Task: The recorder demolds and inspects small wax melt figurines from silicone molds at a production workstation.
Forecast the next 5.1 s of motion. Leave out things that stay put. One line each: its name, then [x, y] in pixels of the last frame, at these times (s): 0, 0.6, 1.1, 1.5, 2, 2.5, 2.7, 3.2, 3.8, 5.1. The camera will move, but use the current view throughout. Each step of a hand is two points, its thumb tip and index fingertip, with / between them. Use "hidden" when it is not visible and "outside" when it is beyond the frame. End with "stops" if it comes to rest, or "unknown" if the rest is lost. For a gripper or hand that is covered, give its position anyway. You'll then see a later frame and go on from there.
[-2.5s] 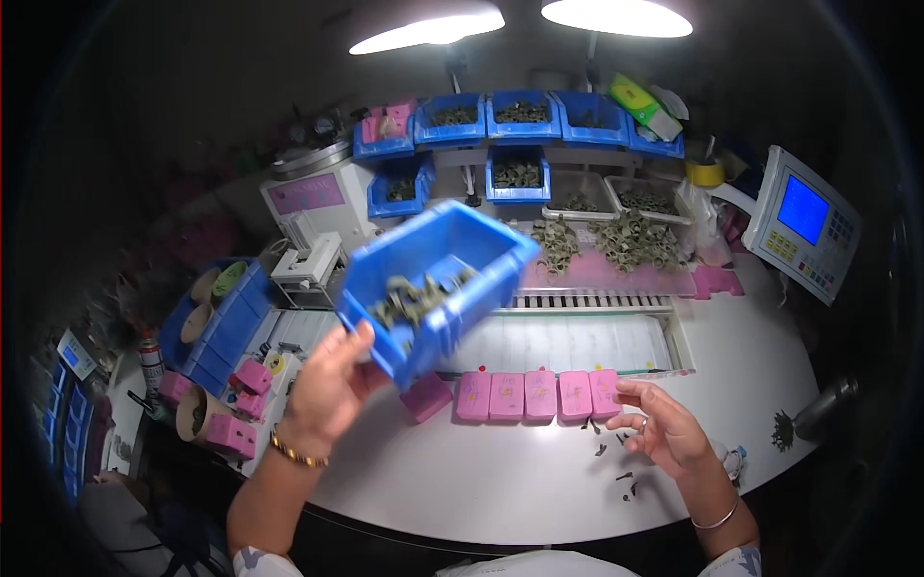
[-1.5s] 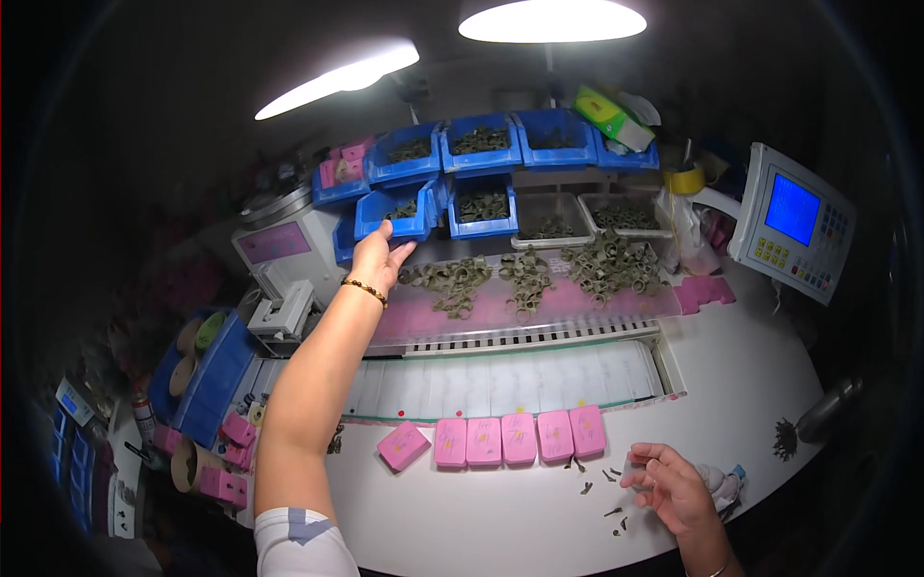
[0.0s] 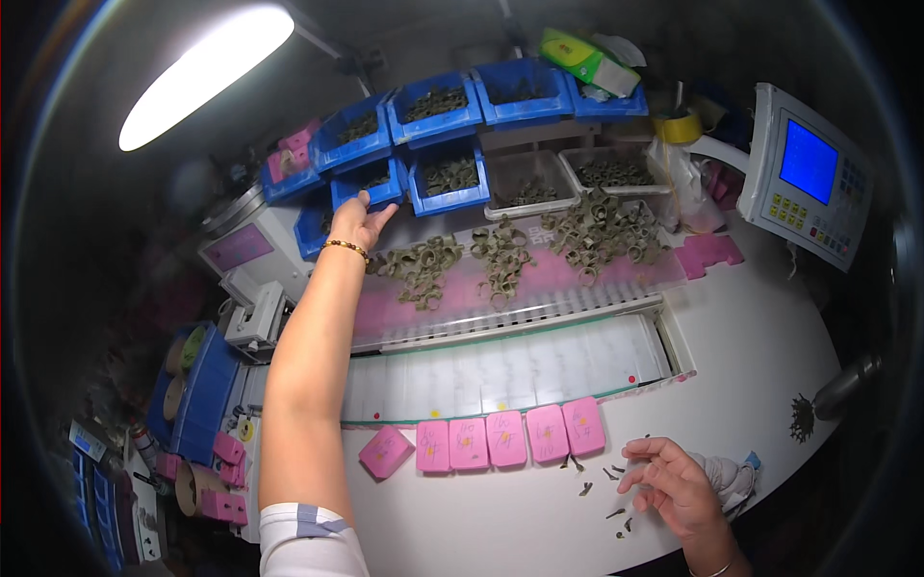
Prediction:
blue plastic bin of wax pieces: [367, 183] [374, 199] stops
row of thin pink molds: [705, 255] [705, 255] [705, 255] [705, 255] [705, 255] [693, 253] [691, 254] [722, 321] [701, 421] [691, 436]
left hand: [360, 192]/[371, 194] [370, 208]/[382, 215] [368, 210]/[374, 222] [391, 233]/[401, 235] [653, 355]/[662, 313] [665, 276]/[659, 245] [674, 280]/[666, 252] [700, 362]/[697, 328] [653, 465]/[669, 417] [509, 458]/[504, 410]
right hand: [648, 469]/[634, 451] [649, 471]/[635, 452] [659, 467]/[643, 449] [726, 358]/[727, 343] [672, 309]/[677, 279] [705, 256]/[725, 240] [704, 250]/[718, 236] [735, 306]/[748, 299] [722, 410]/[742, 390] [564, 530]/[564, 495]

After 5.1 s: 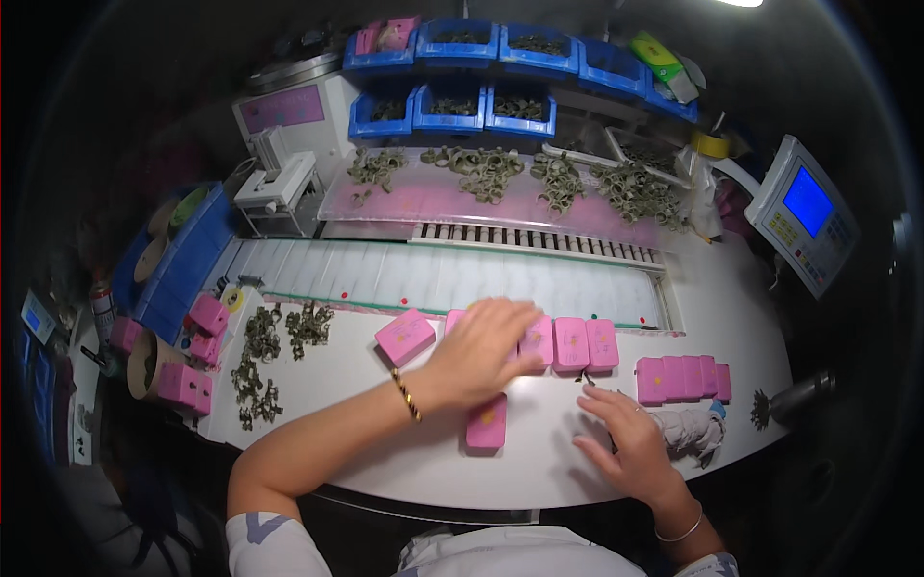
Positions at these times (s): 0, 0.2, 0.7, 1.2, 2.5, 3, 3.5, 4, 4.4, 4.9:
small thin pink mold: hidden hidden hidden [549, 294] [573, 440] [570, 459] [541, 430] [546, 446] [539, 441] [553, 488]
small branched green wax figurine: hidden hidden hidden hidden hidden hidden [540, 416] [539, 444] [552, 455] [582, 421]
left hand: [528, 363]/[532, 314] [513, 267]/[511, 233] [516, 229]/[513, 211] [552, 320]/[553, 267] [564, 467]/[569, 410] [566, 484]/[581, 411] [521, 387]/[541, 395] [531, 394]/[541, 396] [527, 388]/[537, 392] [575, 435]/[582, 435]
right hand: [577, 442]/[584, 402] [554, 463]/[557, 424] [544, 472]/[545, 435] [570, 449]/[573, 409] [567, 467]/[576, 400] [568, 484]/[574, 430] [536, 496]/[546, 470] [563, 453]/[573, 417] [565, 461]/[573, 452] [593, 450]/[594, 450]

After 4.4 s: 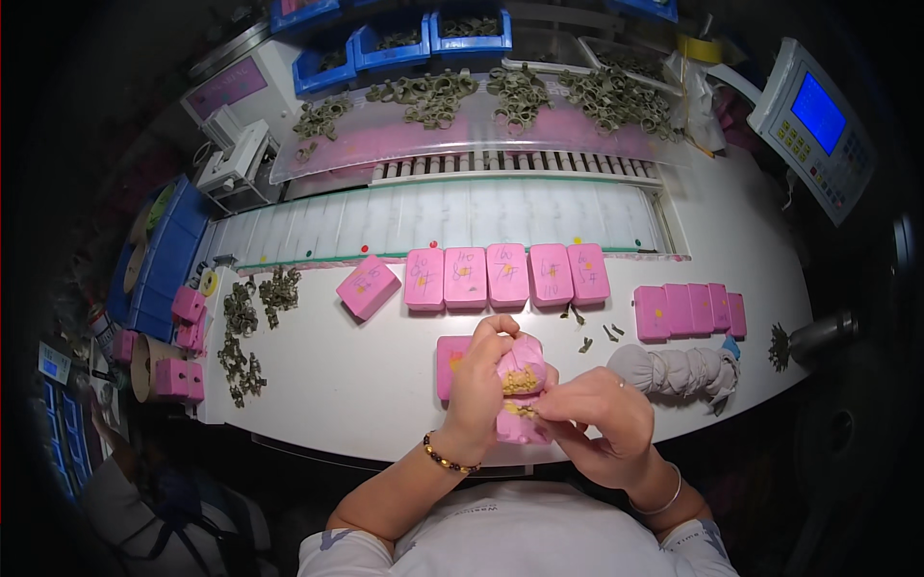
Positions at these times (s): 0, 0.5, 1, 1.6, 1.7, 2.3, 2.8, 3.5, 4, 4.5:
small thin pink mold: [523, 389] [535, 446] [535, 443] [540, 422] [538, 420] [525, 413] [511, 368] [530, 380] [453, 352] [507, 341]
small branched green wax figurine: [525, 411] [566, 367] [561, 369] [551, 361] [553, 360] hidden hidden hidden hidden hidden
tied white cloth powder pouch: [673, 372] [673, 372] [673, 372] [673, 372] [673, 372] [673, 372] [673, 372] [669, 362] [644, 392] [625, 370]
left hand: [505, 330]/[518, 334] [558, 385]/[567, 384] [557, 387]/[564, 389] [548, 377]/[550, 371] [548, 376]/[550, 370] [548, 360]/[552, 357] [514, 314]/[526, 320] [514, 328]/[541, 321] [416, 294]/[433, 282] [493, 316]/[507, 311]
right hand: [545, 416]/[546, 409] [581, 401]/[578, 403] [577, 400]/[578, 398] [570, 375]/[575, 374] [580, 366]/[587, 360] [759, 333]/[767, 326] [777, 332]/[787, 322] [628, 395]/[615, 347] [543, 403]/[516, 362] [549, 370]/[547, 312]

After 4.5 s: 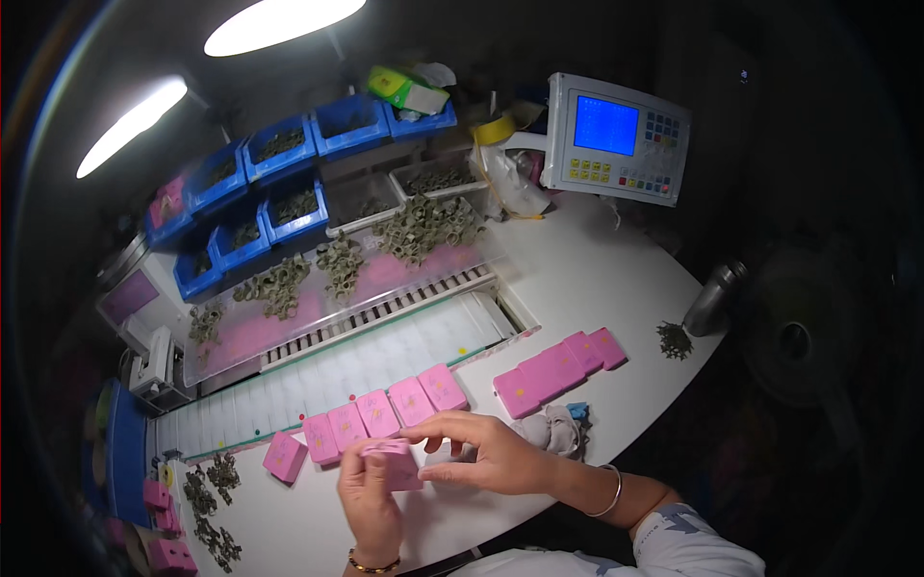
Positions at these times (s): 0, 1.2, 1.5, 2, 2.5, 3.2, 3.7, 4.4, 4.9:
thick pink mold with yellow spot: [369, 495] [369, 495] [369, 495] [369, 495] [369, 495] [377, 493] [427, 494] [453, 511] [474, 528]
small thin pink mold: [390, 464] [410, 427] [275, 390] [262, 389] [216, 407] stops
left hand: [368, 452]/[383, 443] [433, 442]/[402, 419] [288, 401]/[272, 391] [287, 399]/[261, 383] [326, 456]/[304, 434] [409, 512]/[368, 482] [450, 520]/[418, 503] [484, 541]/[452, 530] [481, 562]/[469, 560]
right hand: [428, 475]/[408, 434] [442, 428]/[450, 376] [536, 341]/[536, 297] [631, 226]/[640, 204] [640, 192]/[636, 185] [612, 232]/[607, 193] [423, 490]/[412, 452] [446, 493]/[430, 489] [482, 543]/[453, 514]

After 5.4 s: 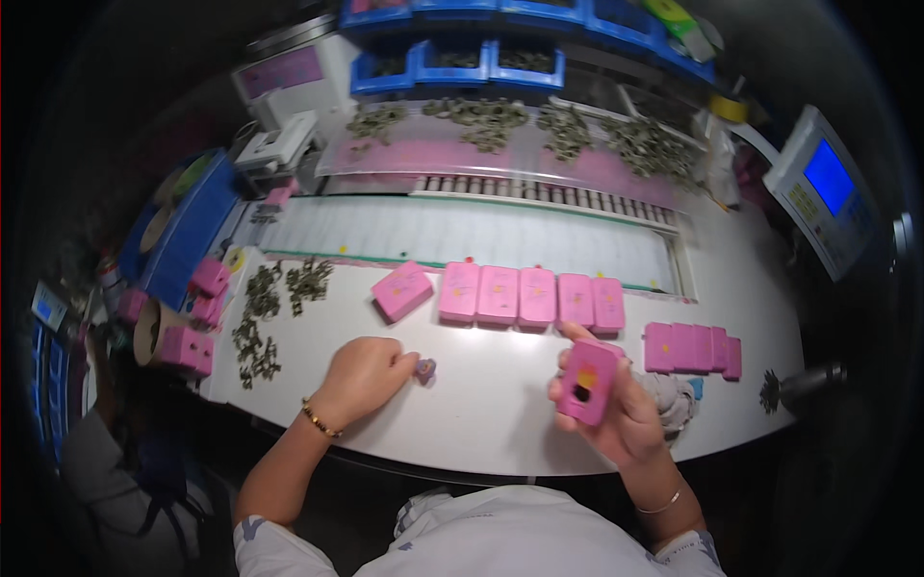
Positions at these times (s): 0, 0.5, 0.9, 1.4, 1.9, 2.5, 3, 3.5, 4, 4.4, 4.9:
thick pink mold with yellow spot: [588, 382] [543, 406] [532, 408] [532, 397] [540, 381] [495, 381] [513, 401] [517, 427] [513, 412] [519, 435] [519, 436]
green wax ring with stem: hidden hidden hidden hidden [524, 387] [492, 346] [513, 376] [524, 388] [586, 327] [574, 336] [560, 347]
left hand: [425, 364]/[397, 379] [546, 431]/[557, 349] [544, 439]/[543, 360] [545, 424]/[532, 356] [544, 415]/[521, 350] [447, 310]/[523, 318] [497, 323]/[532, 355] [521, 339]/[542, 371] [519, 348]/[533, 375] [534, 357]/[549, 374] [531, 364]/[540, 381]
right hand: [628, 353]/[571, 328] [522, 438]/[544, 373] [517, 440]/[538, 376] [526, 418]/[543, 366] [571, 380]/[590, 338] [492, 463]/[509, 437] [540, 409]/[546, 391] [540, 409]/[534, 393] [609, 315]/[596, 317] [600, 320]/[585, 326] [593, 341]/[577, 343]

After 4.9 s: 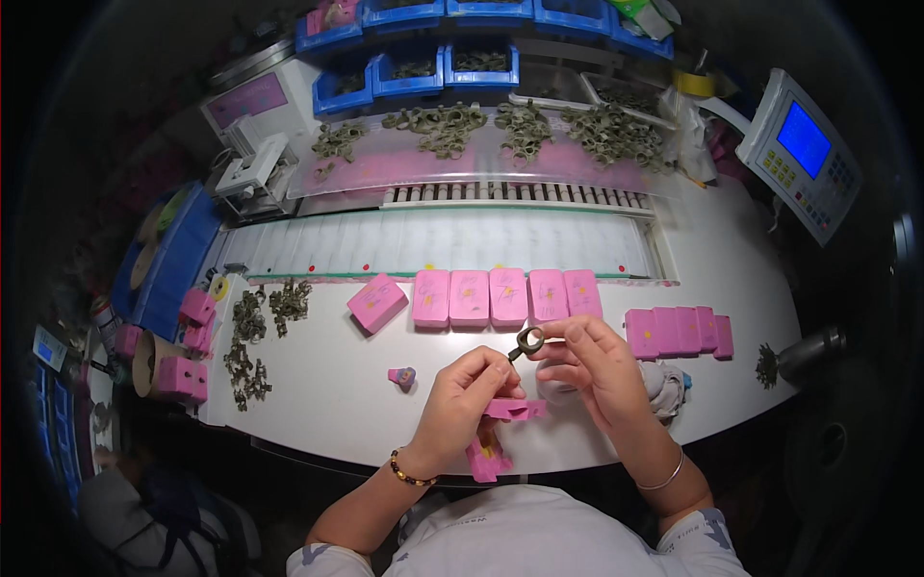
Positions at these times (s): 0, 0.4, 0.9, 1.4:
thick pink mold with yellow spot: [498, 434] [413, 466] [363, 468] [368, 445]
small pink and purple mold core plug: [401, 378] [421, 392] [446, 409] [537, 421]
green wax ring with stem: [528, 342] [395, 378] [333, 393] [359, 368]
left hand: [501, 362]/[513, 378] [381, 403]/[401, 415] [327, 414]/[347, 425] [343, 389]/[361, 400]
right hand: [562, 333]/[546, 337] [474, 393]/[466, 365] [460, 413]/[446, 396] [551, 420]/[543, 403]

